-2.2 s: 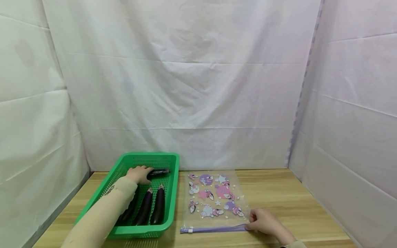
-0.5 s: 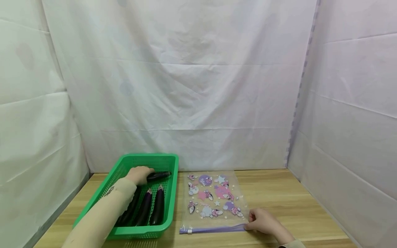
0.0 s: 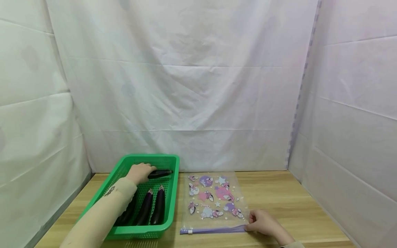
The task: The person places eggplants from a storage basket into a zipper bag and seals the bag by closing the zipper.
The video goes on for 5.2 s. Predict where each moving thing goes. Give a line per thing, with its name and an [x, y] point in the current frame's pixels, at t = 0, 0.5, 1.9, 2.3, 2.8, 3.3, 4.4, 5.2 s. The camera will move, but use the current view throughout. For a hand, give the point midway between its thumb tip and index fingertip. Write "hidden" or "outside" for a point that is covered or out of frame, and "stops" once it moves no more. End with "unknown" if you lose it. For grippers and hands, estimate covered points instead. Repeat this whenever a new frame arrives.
dark purple eggplant: [156, 174] [155, 173] [156, 168] [161, 169] [166, 171] [172, 175] [183, 180] [198, 193]
left hand: [151, 175] [151, 174] [153, 170] [157, 171] [163, 173] [169, 176] [180, 182] [194, 194]

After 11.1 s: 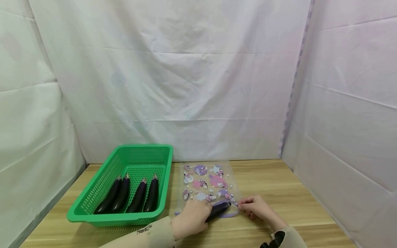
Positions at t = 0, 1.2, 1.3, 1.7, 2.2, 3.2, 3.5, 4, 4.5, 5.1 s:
dark purple eggplant: [215, 211] [221, 209] [221, 210] [222, 210] [224, 208] [230, 201] [230, 198] stops
left hand: [206, 220] [216, 222] [217, 222] [217, 217] [221, 226] [228, 219] [231, 216] [230, 216] [230, 213] [232, 219]

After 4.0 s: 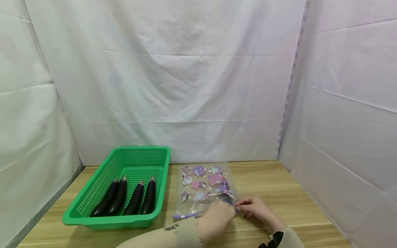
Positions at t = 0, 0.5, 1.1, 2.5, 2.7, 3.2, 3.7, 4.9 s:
left hand: [228, 217] [227, 214] [230, 221] [160, 199] [154, 190] [142, 179] [139, 190] unknown

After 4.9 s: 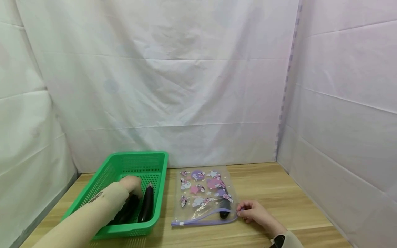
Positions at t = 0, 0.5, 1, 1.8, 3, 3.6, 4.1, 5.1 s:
dark purple eggplant: hidden hidden [142, 189] [141, 188] [142, 176] [140, 175] [137, 174] [136, 172]

